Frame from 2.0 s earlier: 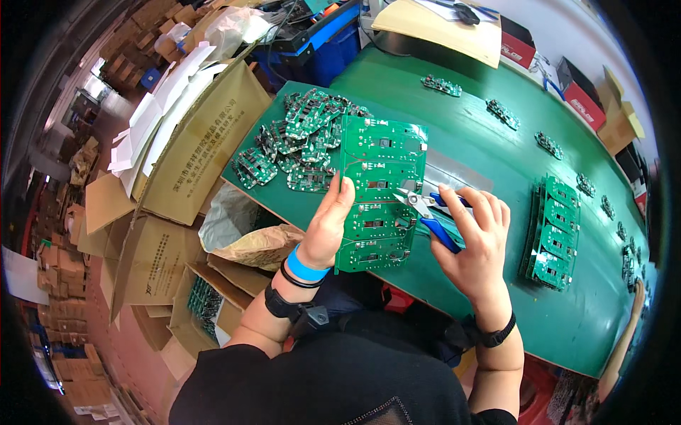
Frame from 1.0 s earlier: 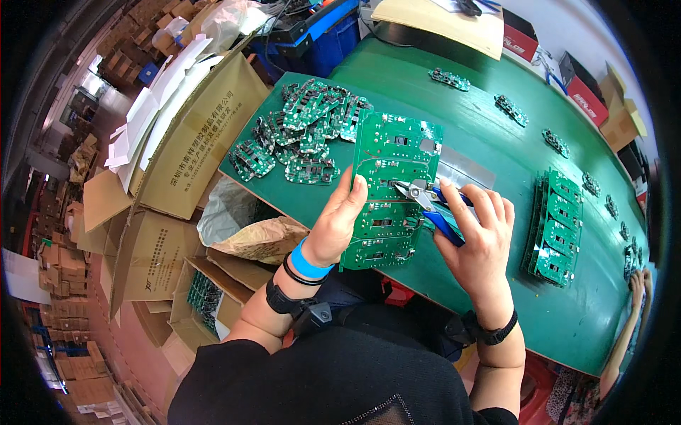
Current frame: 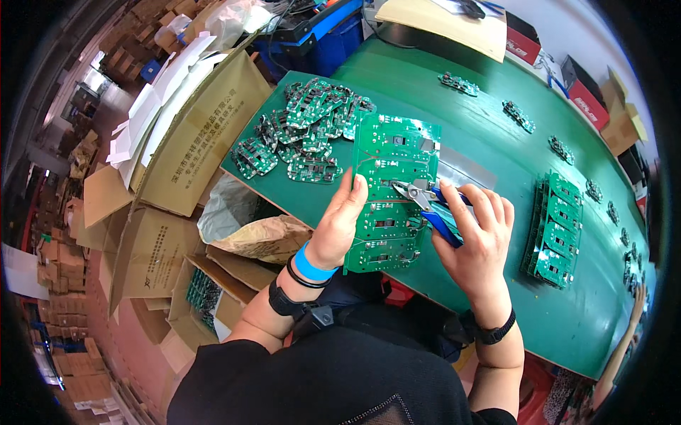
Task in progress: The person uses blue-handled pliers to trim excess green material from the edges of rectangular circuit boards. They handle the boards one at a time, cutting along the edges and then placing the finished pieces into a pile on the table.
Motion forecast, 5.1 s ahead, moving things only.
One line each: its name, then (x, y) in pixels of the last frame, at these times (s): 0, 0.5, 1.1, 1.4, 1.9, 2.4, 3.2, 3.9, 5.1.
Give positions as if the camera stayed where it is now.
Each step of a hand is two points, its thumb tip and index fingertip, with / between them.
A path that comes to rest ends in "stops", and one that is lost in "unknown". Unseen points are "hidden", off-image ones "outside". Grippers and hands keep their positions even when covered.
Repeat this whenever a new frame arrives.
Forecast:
blue-handled cutting pliers: (430, 205) (430, 205) (440, 203) (428, 205) (432, 205) (432, 204) (448, 197) (437, 224) (427, 222)
green four-section circuit board panel: (390, 192) (381, 191) (385, 194) (387, 191) (390, 191) (391, 191) (361, 197) (381, 183) (385, 180)
left hand: (359, 172)/(384, 156) (346, 170)/(373, 153) (354, 175)/(378, 159) (356, 176)/(378, 157) (357, 177)/(375, 156) (358, 176)/(379, 158) (322, 166)/(379, 159) (335, 156)/(385, 152) (344, 152)/(380, 140)
right hand: (440, 232)/(444, 183) (441, 231)/(444, 184) (446, 231)/(451, 184) (439, 230)/(443, 182) (441, 231)/(444, 185) (442, 230)/(444, 183) (456, 223)/(461, 183) (452, 252)/(454, 203) (438, 249)/(440, 205)

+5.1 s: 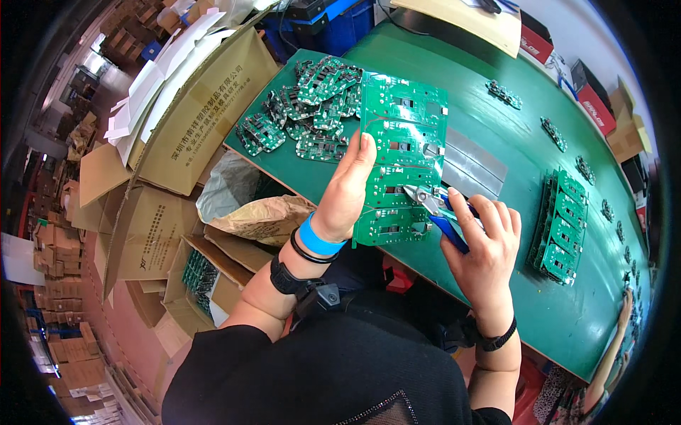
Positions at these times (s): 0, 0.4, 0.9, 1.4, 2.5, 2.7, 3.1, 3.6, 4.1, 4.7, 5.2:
blue-handled cutting pliers: (439, 208) (434, 210) (464, 206) (458, 202) (434, 242) (433, 240) (434, 238) (473, 227) (466, 216) (489, 258) (522, 250)
green four-section circuit board panel: (400, 163) (394, 164) (385, 166) (391, 187) (406, 158) (405, 158) (397, 159) (387, 161) (402, 200) (426, 221) (433, 171)
left hand: (360, 131)/(397, 122) (350, 133)/(393, 128) (340, 136)/(397, 136) (352, 147)/(410, 147) (364, 122)/(411, 125) (363, 121)/(411, 125) unknown
right hand: (449, 237)/(455, 192) (450, 236)/(452, 191) (467, 235)/(478, 190) (465, 229)/(478, 190) (449, 269)/(450, 222) (450, 267)/(450, 221) (447, 264)/(448, 219) (474, 256)/(486, 214) (469, 243)/(485, 205) (477, 267)/(498, 232) (486, 226)/(486, 222)

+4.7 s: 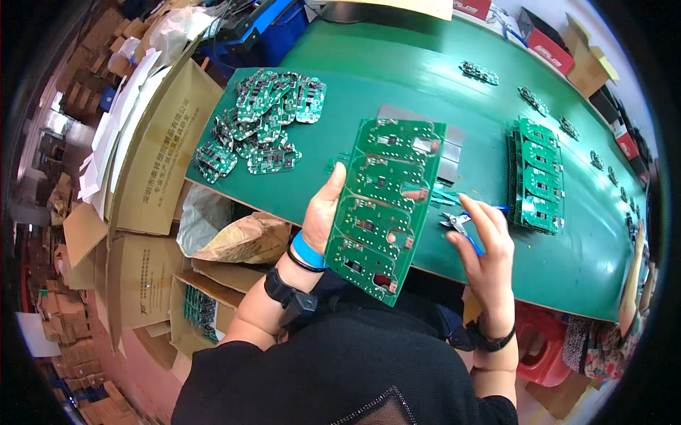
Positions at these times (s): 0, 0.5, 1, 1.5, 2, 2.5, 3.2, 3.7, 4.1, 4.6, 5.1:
green four-section circuit board panel: (383, 205) (371, 153) (429, 115) (431, 119) (434, 120) (436, 121) (438, 126) (415, 101) (407, 127) (410, 136) (413, 115)
left hand: (339, 159)/(401, 162) (338, 120)/(373, 109) (430, 107)/(444, 94) (433, 111)/(449, 99) (437, 113)/(455, 103) (434, 110)/(452, 100) (440, 122)/(446, 108) (440, 93)/(428, 85) (434, 93)/(422, 105) (433, 102)/(425, 112) (397, 118)/(408, 106)
right hand: (450, 238)/(463, 198) (447, 195)/(447, 191) (432, 190)/(434, 190) (439, 192)/(438, 187) (441, 193)/(433, 175) (438, 200)/(434, 177) (436, 209)/(433, 178) (462, 177)/(468, 158) (464, 174)/(459, 172) (443, 171)/(430, 143) (438, 116)/(440, 108)

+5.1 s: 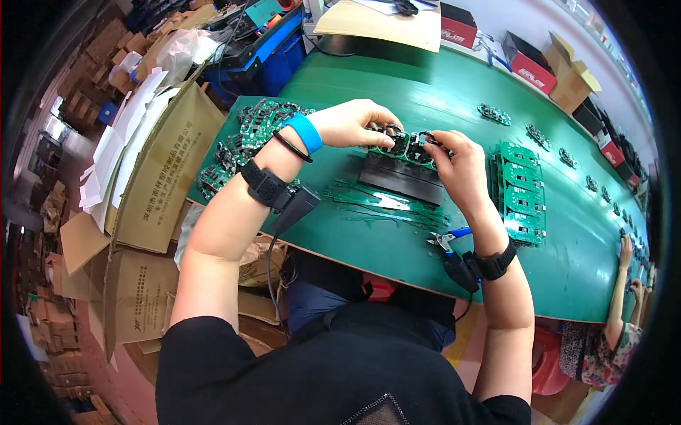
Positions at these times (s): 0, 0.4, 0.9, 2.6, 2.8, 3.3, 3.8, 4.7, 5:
small green circuit board: hidden hidden (362, 131) (419, 78) stops
small green circuit board: hidden hidden (389, 131) (472, 96) stops
small green circuit board: hidden hidden (416, 141) (478, 146) (479, 147) (472, 154) (469, 151) (355, 71) (355, 71)
small green circuit board: hidden hidden (436, 148) (460, 203) (460, 201) (453, 209) (455, 207) (444, 192) (412, 166)
thin green board edge strip: hidden hidden hidden hidden (399, 200) (395, 188) (408, 218) stops
left hand: (392, 149)/(402, 137) (400, 115)/(400, 107) (396, 113)/(391, 111) (426, 113)/(417, 118) (426, 211)/(423, 188) (403, 212)/(408, 209) (454, 179)/(456, 153) (398, 78)/(393, 79) (413, 175)/(426, 147)
right hand: (429, 146)/(431, 138) (427, 123)/(435, 121) (419, 131)/(423, 123) (464, 166)/(472, 153) (466, 163)/(475, 148) (468, 157)/(474, 149) (466, 164)/(474, 150) (464, 164)/(462, 158) (430, 176)/(443, 157)

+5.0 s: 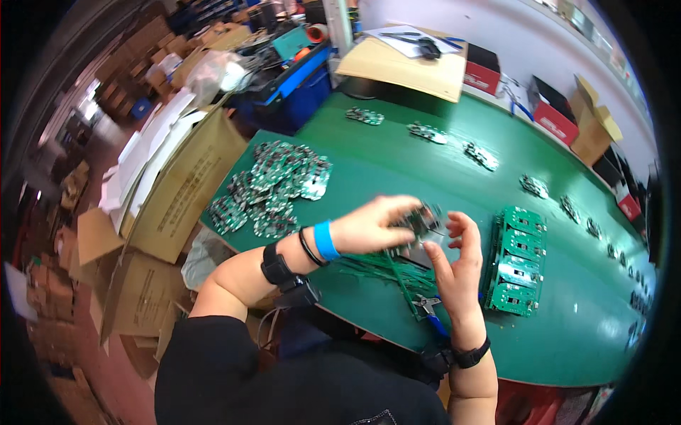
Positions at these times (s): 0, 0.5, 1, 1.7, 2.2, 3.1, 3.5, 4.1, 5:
blue-handled cutting pliers: (432, 309) (432, 309) (432, 309) (432, 309) (435, 310) (395, 258) (396, 259) (397, 269) (405, 277)
green four-section circuit board panel: (519, 260) (519, 260) (519, 260) (410, 243) (331, 247) (349, 268) (347, 269) (344, 279) (337, 301)
small green circuit board: (415, 226) (243, 163) (270, 164) hidden hidden hidden hidden hidden hidden
thin green board edge strip: (402, 283) (400, 250) (412, 257) hidden hidden hidden hidden hidden hidden
left hand: (412, 237)/(432, 210) (244, 161)/(236, 146) (258, 166)/(242, 165) (406, 236)/(425, 223) (295, 216)/(344, 217) (329, 257)/(348, 236) (329, 260)/(349, 237) (329, 273)/(346, 249) (316, 291)/(331, 268)
right hand: (428, 241)/(445, 223) (419, 270)/(414, 258) (499, 287)/(539, 252) (388, 308)/(445, 250) (439, 331)/(458, 304) (404, 283)/(410, 242) (404, 283)/(410, 243) (406, 292)/(412, 250) (414, 296)/(417, 264)

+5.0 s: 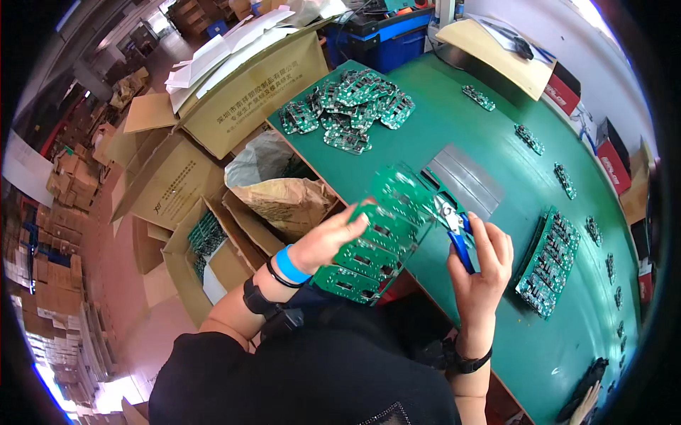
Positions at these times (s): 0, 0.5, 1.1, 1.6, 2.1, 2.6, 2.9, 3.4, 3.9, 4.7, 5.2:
blue-handled cutting pliers: (458, 228) (436, 233) (428, 220) (432, 208) (418, 215) (416, 216) (419, 214) (418, 214) (419, 212) (418, 211) (441, 208)
green four-section circuit board panel: (378, 234) (366, 222) (358, 207) (367, 201) (380, 204) (380, 203) (382, 201) (383, 201) (383, 199) (382, 198) (368, 194)
left hand: (364, 212)/(383, 199) (337, 180)/(386, 183) (329, 170)/(375, 170) (339, 169)/(376, 181) (359, 172)/(390, 180) (361, 173)/(390, 178) (364, 171)/(393, 177) (365, 171)/(390, 174) (364, 167)/(390, 172) (365, 166)/(389, 174) (342, 156)/(384, 172)
right hand: (458, 254)/(474, 217) (432, 255)/(447, 216) (432, 241)/(438, 199) (431, 231)/(443, 189) (423, 238)/(432, 193) (421, 241)/(430, 196) (425, 238)/(433, 194) (428, 236)/(432, 193) (424, 236)/(433, 191) (425, 235)/(431, 190) (438, 226)/(449, 187)

